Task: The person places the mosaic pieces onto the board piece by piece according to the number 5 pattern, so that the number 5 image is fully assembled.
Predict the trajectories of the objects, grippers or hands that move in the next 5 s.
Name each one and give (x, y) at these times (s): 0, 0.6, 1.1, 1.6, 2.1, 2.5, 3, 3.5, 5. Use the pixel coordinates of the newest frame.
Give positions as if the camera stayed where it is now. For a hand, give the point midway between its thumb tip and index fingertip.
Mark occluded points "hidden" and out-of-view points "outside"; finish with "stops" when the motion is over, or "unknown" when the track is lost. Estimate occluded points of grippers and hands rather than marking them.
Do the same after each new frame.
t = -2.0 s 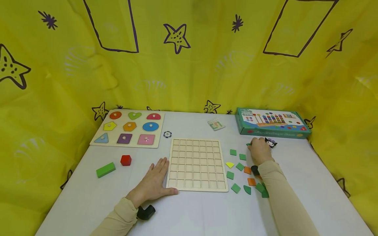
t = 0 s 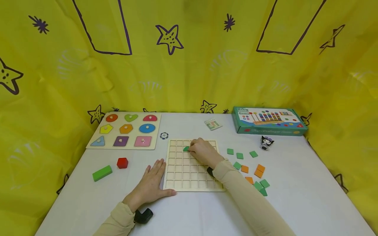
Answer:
green square mosaic tile: (230, 151) (230, 151) (229, 150) (227, 148) (206, 143) (193, 148) stops
green square mosaic tile: (240, 155) (240, 155) (240, 155) (240, 155) (240, 155) (240, 155) (240, 155) (240, 155) (203, 146)
right hand: (192, 152) (235, 151) (234, 151) (231, 150) (210, 146) (197, 149) (197, 150) (234, 148) (205, 147)

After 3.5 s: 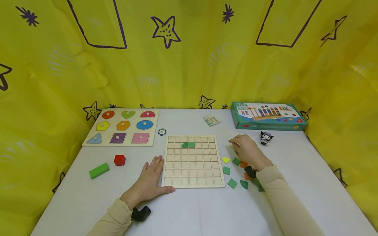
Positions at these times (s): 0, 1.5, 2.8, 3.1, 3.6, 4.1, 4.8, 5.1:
green square mosaic tile: (237, 151) (202, 143) (199, 145) stops
green square mosaic tile: (253, 150) (253, 150) (253, 150) (253, 150) (252, 150) (220, 143) (205, 144) (205, 144)
right hand: (233, 144) (204, 144) (220, 143) (249, 144) (255, 151) (223, 143) (208, 145) (210, 145)

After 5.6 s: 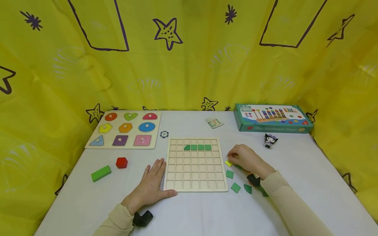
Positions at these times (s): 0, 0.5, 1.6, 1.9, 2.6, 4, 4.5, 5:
orange square mosaic tile: hidden (247, 167) (194, 151) (187, 154) stops
orange square mosaic tile: (264, 168) (264, 168) (264, 168) (264, 168) (264, 168) (266, 164) (250, 158) (196, 160)
right hand: (231, 158) (243, 166) (195, 151) (189, 155) (214, 153) (271, 167) (253, 159) (199, 160)

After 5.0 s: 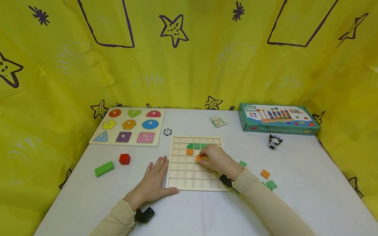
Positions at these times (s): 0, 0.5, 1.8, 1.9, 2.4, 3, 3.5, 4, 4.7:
orange square mosaic tile: (199, 159) (191, 158) stops
orange square mosaic tile: (255, 181) (255, 181) (255, 181) (255, 180) (252, 175) (225, 161) (205, 157) (197, 159) (198, 159)
right hand: (202, 159) (193, 161) (258, 173) (259, 178) (254, 177) (227, 163) (206, 158) (200, 160) (244, 160)

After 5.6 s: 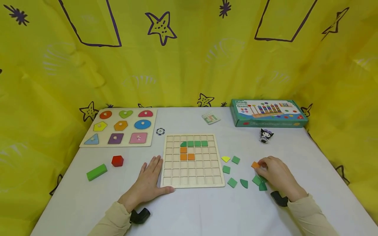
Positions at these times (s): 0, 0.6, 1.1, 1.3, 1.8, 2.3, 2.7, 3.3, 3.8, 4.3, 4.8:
orange square mosaic tile: (256, 165) (250, 162) (215, 156) (206, 156) (198, 157) stops
yellow quarter-circle mosaic tile: (226, 159) (226, 159) (226, 159) (226, 159) (226, 159) (226, 159) (226, 159) (224, 158) (223, 156) (210, 153) (205, 156)
right hand: (261, 168) (252, 164) (218, 158) (208, 157) (201, 158) (209, 154) (229, 155) (228, 159) (224, 158) (211, 155) (207, 158)

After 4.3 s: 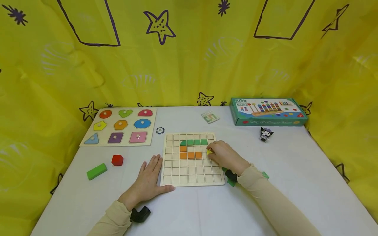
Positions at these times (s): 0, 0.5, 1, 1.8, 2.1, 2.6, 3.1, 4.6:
green square mosaic tile: hidden hidden hidden (234, 157) (220, 157) (207, 162) stops
green square mosaic tile: (226, 168) (226, 168) (226, 168) (226, 168) (226, 168) hidden hidden (210, 169)
right hand: (211, 154) (206, 157) (229, 155) (237, 158) (223, 158) (210, 163) (212, 163) (212, 171)

